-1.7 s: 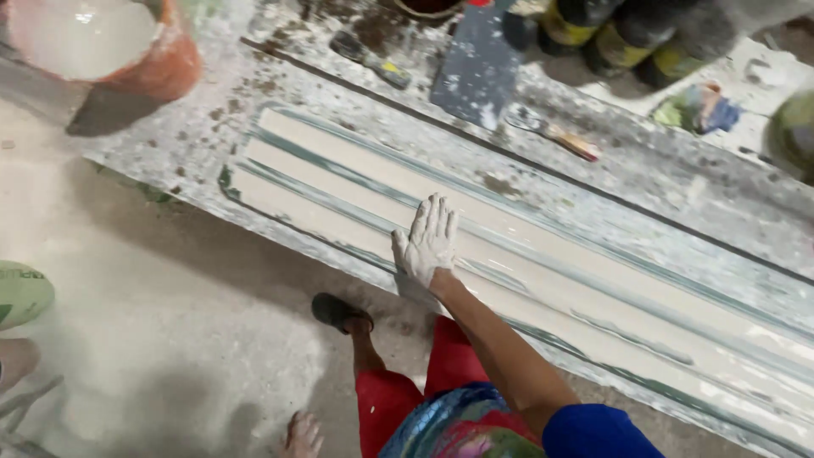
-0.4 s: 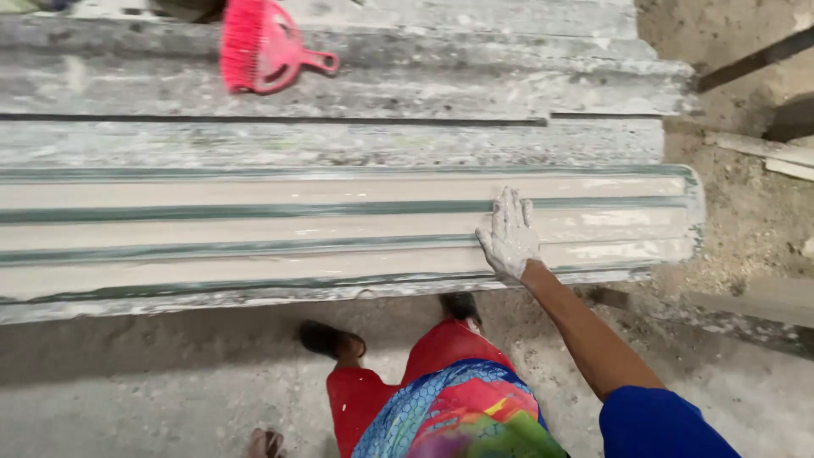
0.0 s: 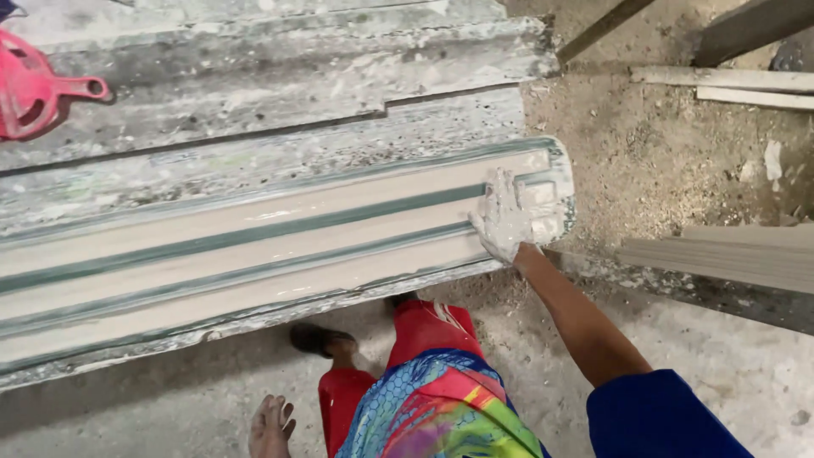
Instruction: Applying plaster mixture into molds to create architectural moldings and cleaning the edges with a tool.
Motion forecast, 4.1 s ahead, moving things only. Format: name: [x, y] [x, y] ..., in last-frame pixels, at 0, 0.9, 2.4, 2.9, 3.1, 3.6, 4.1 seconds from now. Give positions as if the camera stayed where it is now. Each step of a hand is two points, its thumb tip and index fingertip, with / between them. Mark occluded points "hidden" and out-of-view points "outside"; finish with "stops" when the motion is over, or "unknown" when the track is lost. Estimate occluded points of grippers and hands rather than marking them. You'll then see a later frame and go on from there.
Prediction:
left hand: [274, 396]/[267, 403] [267, 441]/[256, 450] unknown
right hand: [470, 215]/[493, 180] [565, 198]/[582, 190] outside outside outside outside outside

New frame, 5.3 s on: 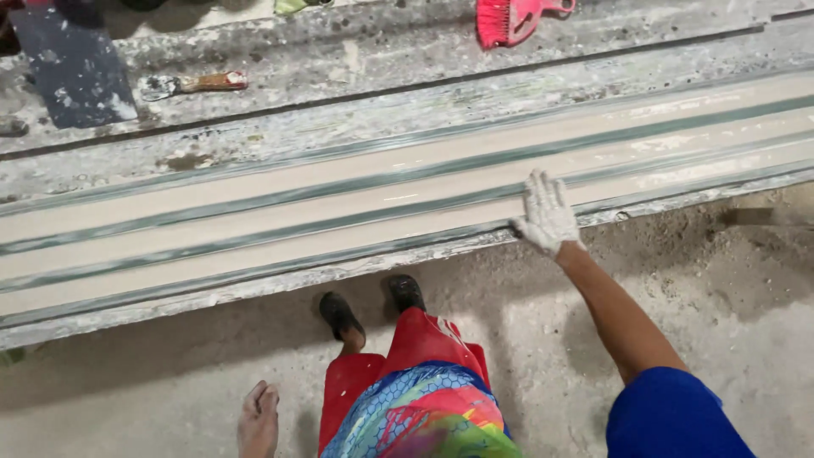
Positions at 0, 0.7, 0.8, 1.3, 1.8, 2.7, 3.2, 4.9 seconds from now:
left hand: [273, 389]/[265, 383] [243, 308]/[246, 305] [243, 288]/[253, 287] unknown
right hand: [511, 214]/[531, 176] [514, 175]/[516, 194] [530, 180]/[528, 199] [512, 231]/[500, 236] [511, 237]/[498, 246] [395, 129]/[421, 137] [221, 197]/[237, 191] outside

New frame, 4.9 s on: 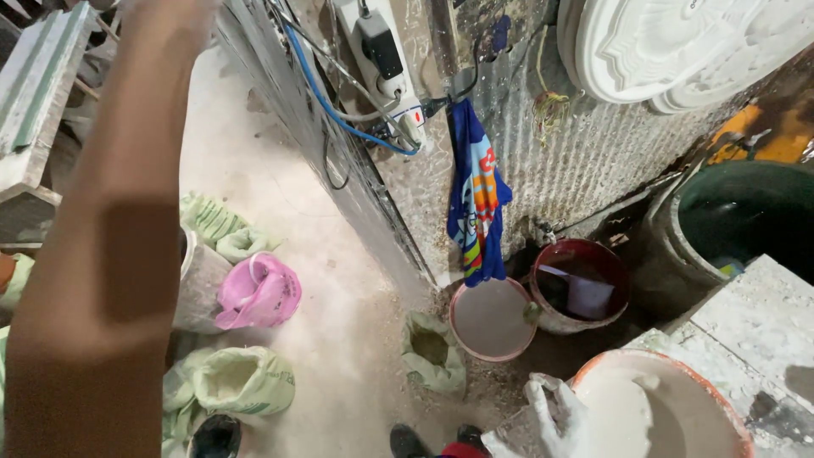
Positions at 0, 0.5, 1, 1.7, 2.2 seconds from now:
bundle of white fiber strands: hidden hidden [217, 151] outside outside
right hand: [535, 389]/[535, 383] [535, 408]/[537, 397] [504, 421]/[511, 404] outside outside

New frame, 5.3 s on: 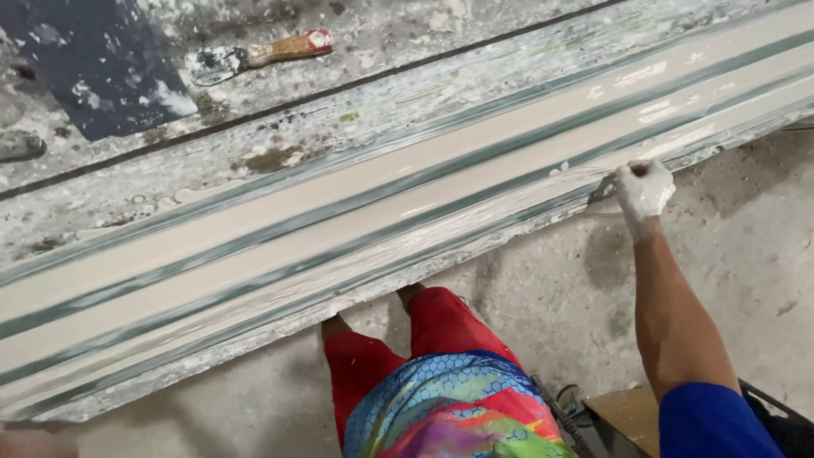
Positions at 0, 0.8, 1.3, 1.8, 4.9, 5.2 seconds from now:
bundle of white fiber strands: [350, 277] [358, 258] [358, 258] [358, 258] hidden hidden
left hand: [65, 424]/[39, 427] [452, 278]/[436, 241] [358, 306]/[334, 273] [181, 364]/[144, 335] unknown
right hand: [625, 166]/[632, 165] [513, 230]/[541, 188] [421, 274]/[440, 230] [246, 343]/[249, 303] unknown

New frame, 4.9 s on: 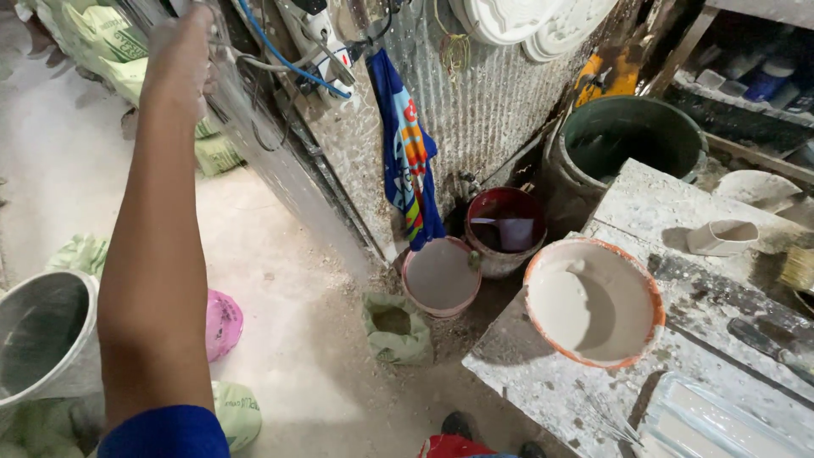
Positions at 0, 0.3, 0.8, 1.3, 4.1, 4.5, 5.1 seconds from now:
bundle of white fiber strands: hidden hidden [249, 146] [277, 183] outside outside outside
left hand: [206, 5]/[210, 33] outside [119, 32]/[149, 50] [119, 11]/[144, 29] [550, 374]/[535, 369] unknown

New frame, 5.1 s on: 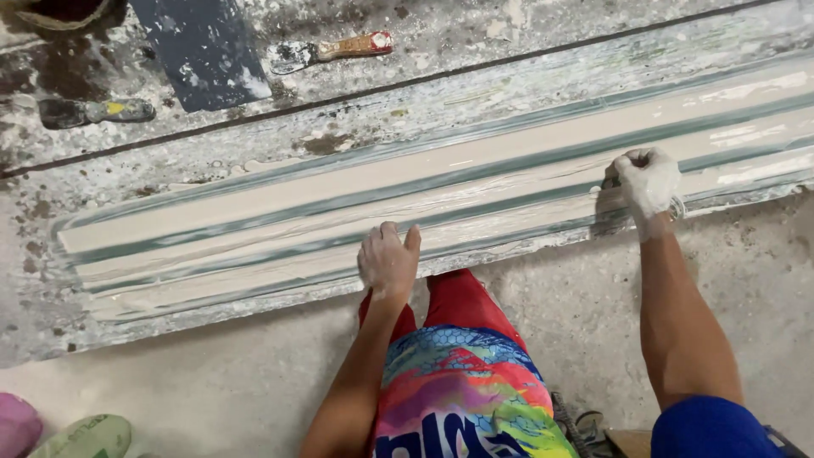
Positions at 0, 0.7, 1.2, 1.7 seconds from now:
bundle of white fiber strands: [362, 225] [384, 221] [383, 218] [380, 226]
left hand: [414, 228]/[394, 230] [378, 229]/[368, 238] [313, 233]/[298, 231] [298, 245]/[283, 241]
right hand: [622, 159]/[626, 161] [623, 158]/[626, 159] [625, 157]/[630, 158] [618, 176]/[627, 159]

